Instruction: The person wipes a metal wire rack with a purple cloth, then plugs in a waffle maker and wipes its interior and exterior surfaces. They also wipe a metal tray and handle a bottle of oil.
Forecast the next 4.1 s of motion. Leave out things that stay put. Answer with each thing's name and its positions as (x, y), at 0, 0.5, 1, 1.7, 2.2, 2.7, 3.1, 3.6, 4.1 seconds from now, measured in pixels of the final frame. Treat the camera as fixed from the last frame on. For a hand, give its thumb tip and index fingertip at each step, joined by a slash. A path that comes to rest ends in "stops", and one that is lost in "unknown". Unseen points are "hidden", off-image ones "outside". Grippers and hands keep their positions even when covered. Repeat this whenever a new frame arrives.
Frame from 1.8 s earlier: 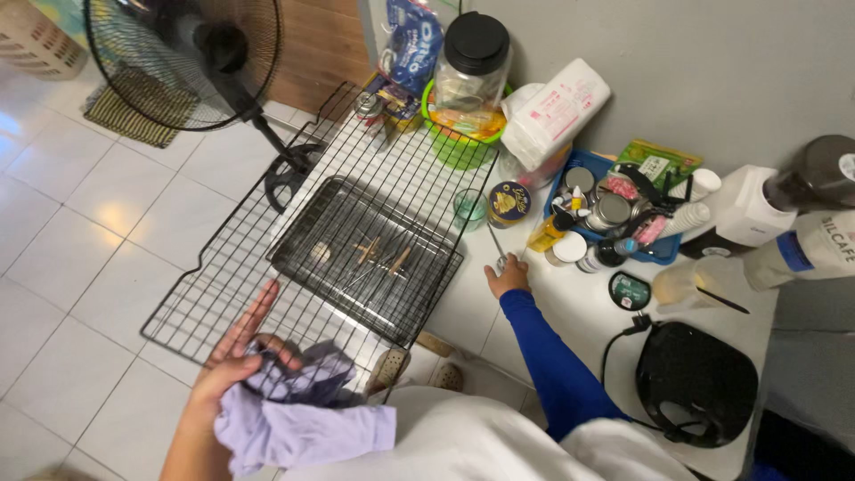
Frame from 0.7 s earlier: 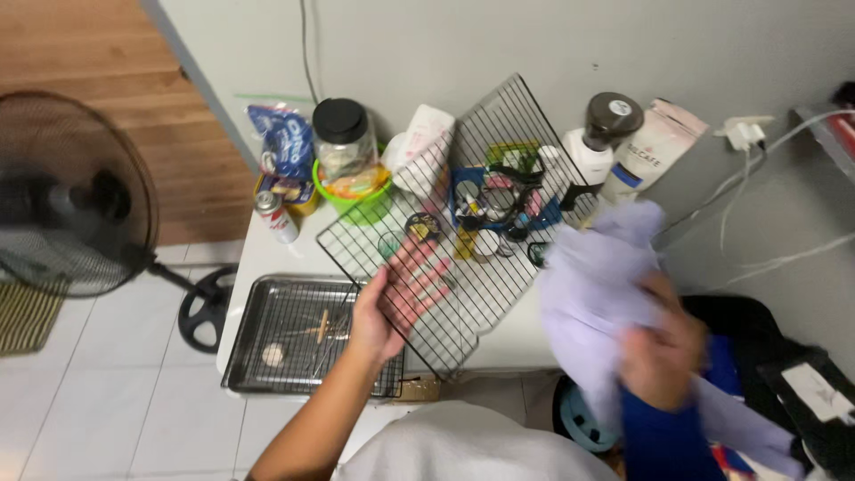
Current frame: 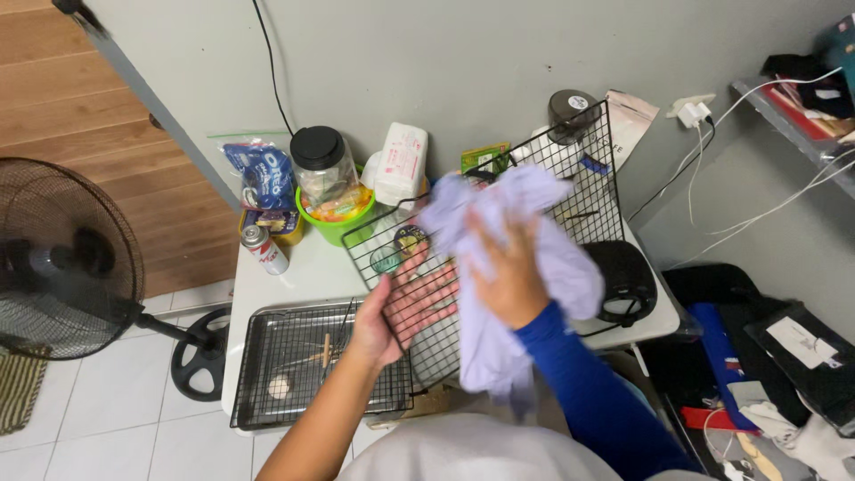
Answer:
black wire cooling rack: (481, 247) (473, 258) (489, 276) (469, 299) (458, 281) (461, 220) (445, 230) (416, 279) (461, 207)
purple cloth: (514, 267) (500, 282) (514, 283) (558, 259) (614, 256) (516, 285) (589, 281) (555, 288) (519, 312)
left hand: (383, 281)/(423, 267) (367, 284)/(411, 272) (391, 283)/(428, 273) (384, 292)/(423, 276) (360, 280)/(409, 263) (351, 249)/(394, 227) (297, 252)/(353, 240) (341, 216)/(364, 192) (408, 238)/(429, 191)
right hand: (474, 265)/(476, 217) (466, 281)/(461, 241) (473, 279)/(472, 237) (527, 204)/(532, 161) (569, 211)/(585, 174) (483, 314)/(466, 276) (620, 248)/(620, 219) (543, 338)/(517, 321) (459, 313)/(444, 282)

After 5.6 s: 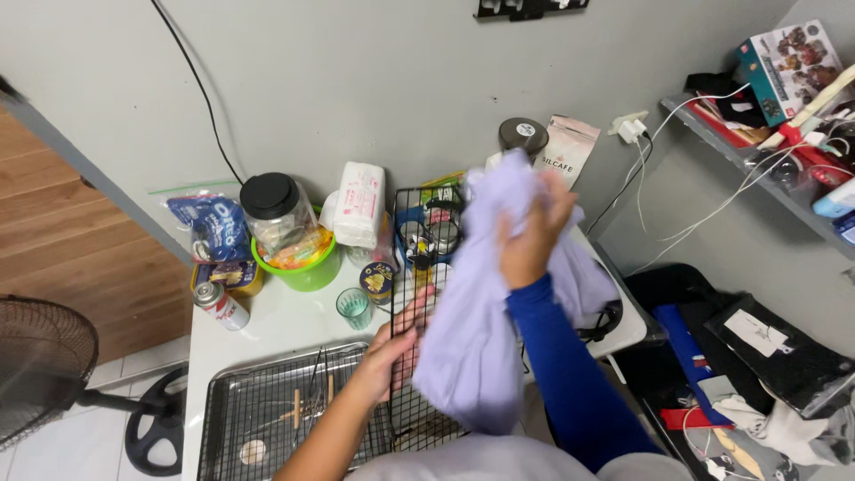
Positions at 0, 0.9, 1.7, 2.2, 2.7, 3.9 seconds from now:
black wire cooling rack: (434, 314) (387, 265) (322, 216) (434, 318) (544, 419) (470, 360)
purple cloth: (501, 294) (447, 298) (432, 341) (542, 422) (538, 473) (531, 431)
left hand: (412, 338)/(424, 300) (341, 308)/(355, 271) (277, 268)/(289, 227) (389, 301)/(406, 273) (533, 422)/(546, 388) (466, 433)/(474, 394)
right hand: (497, 203)/(530, 165) (411, 286)/(385, 261) (402, 388)/(374, 378) (544, 381)/(541, 345) (544, 427)/(539, 410) (512, 424)/(499, 428)

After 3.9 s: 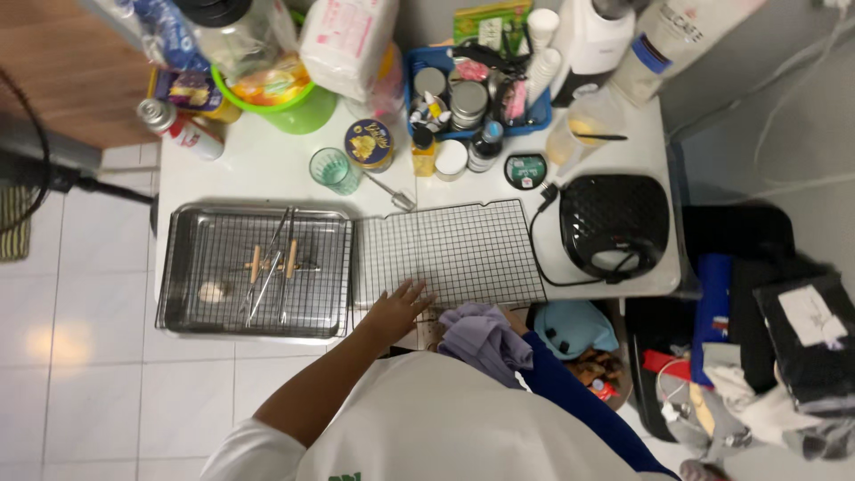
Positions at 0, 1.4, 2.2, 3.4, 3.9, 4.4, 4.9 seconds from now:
black wire cooling rack: (448, 254) (450, 241) (453, 242) (421, 242) stops
purple cloth: (484, 341) (486, 344) (500, 351) (435, 259) (434, 239) stops
black power plug with cord: (549, 194) (549, 194) (549, 194) (562, 201) (620, 311) (750, 290) outside
left hand: (413, 328)/(434, 294) (412, 289)/(434, 267) (417, 295)/(438, 271) (492, 293)/(492, 269) (571, 249)/(565, 264) (704, 329)/(694, 318) (640, 293)/(624, 266)
right hand: (466, 331)/(451, 329) (464, 312)/(453, 302) (494, 311)/(481, 309) (552, 279)/(551, 278) (618, 324)/(618, 309) (690, 288)/(667, 284) (853, 316)/(846, 323)

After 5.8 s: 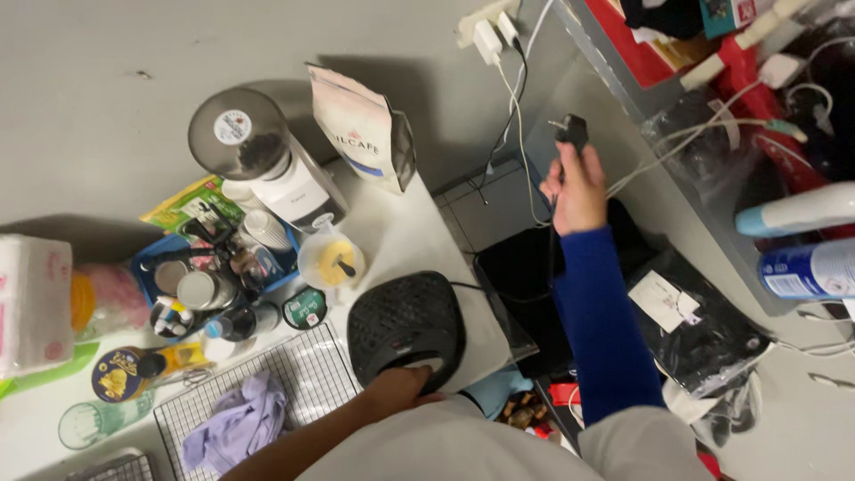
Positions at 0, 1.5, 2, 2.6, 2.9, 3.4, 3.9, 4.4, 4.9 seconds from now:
black waffle maker: (406, 331) (386, 310) (389, 303) (397, 299) stops
black power plug with cord: (572, 132) (501, 64) (504, 54) (513, 97) (548, 150) (705, 98) (636, 128) (547, 128) (551, 138)
white charger with black cable: (506, 27) (488, 45) (493, 36) (499, 73) (533, 100) (575, 91) (625, 81) (638, 68) (651, 55)
left hand: (440, 399)/(420, 383) (406, 336)/(416, 332) (421, 338)/(430, 334) (419, 341)/(429, 331) (448, 233)/(453, 198) (557, 150)/(563, 131) (579, 151)/(581, 142) (563, 145)/(571, 142) (562, 162)/(575, 134)
right hand: (568, 147)/(562, 151) (498, 65)/(505, 56) (503, 66)/(508, 54) (500, 99)/(509, 91) (531, 132)/(547, 126) (685, 75)/(721, 85) (613, 104)/(648, 94) (570, 145)/(575, 124) (651, 84)/(695, 53)

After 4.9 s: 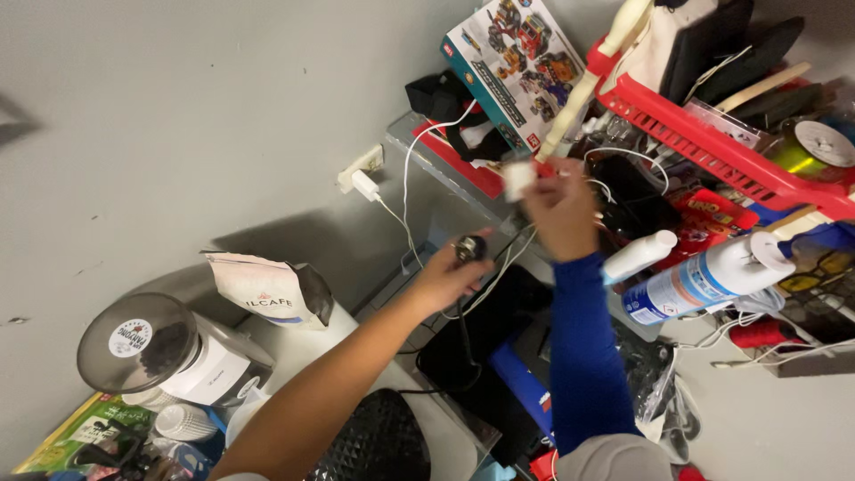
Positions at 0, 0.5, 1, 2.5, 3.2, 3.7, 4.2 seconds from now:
black power plug with cord: (469, 249) (373, 238) (373, 238) (326, 244) (310, 223) (329, 230) (364, 182)
white charger with black cable: (518, 179) (591, 138) (567, 194) (547, 188) stops
white charger with white cable: (365, 186) (365, 186) (365, 186) (395, 179) (383, 170) stops
left hand: (485, 269)/(487, 241) (397, 241)/(397, 246) (398, 243)/(399, 248) (373, 260)/(379, 268) (361, 245)/(381, 255) (343, 237)/(383, 261) (331, 242)/(349, 252)
right hand: (529, 194)/(549, 165) (581, 155)/(603, 140) (581, 172)/(598, 168) (399, 188)/(409, 180) (383, 179)/(400, 167) (381, 252)/(373, 245) (388, 188)/(383, 195)

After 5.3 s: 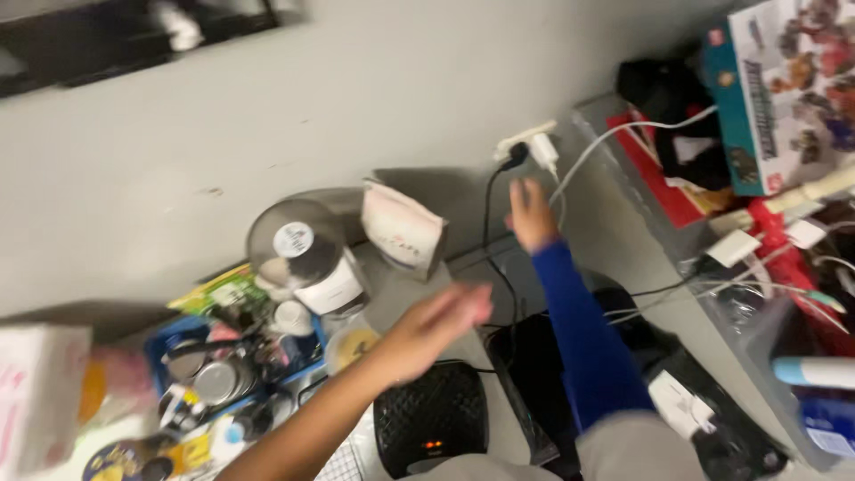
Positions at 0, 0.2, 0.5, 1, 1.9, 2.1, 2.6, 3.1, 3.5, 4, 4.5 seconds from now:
purple cloth: hidden outside outside outside (285, 478) (300, 462) outside outside outside outside outside
black waffle maker: (432, 417) (432, 417) (432, 417) (444, 410) (414, 440) stops
left hand: (461, 317)/(476, 298) (384, 420)/(394, 424) (385, 449)/(377, 439) (412, 446)/(416, 437) outside outside outside outside outside outside outside
right hand: (515, 189)/(518, 191) (476, 328)/(475, 328) (445, 458)/(451, 454) outside/(449, 472) outside outside outside outside outside outside outside

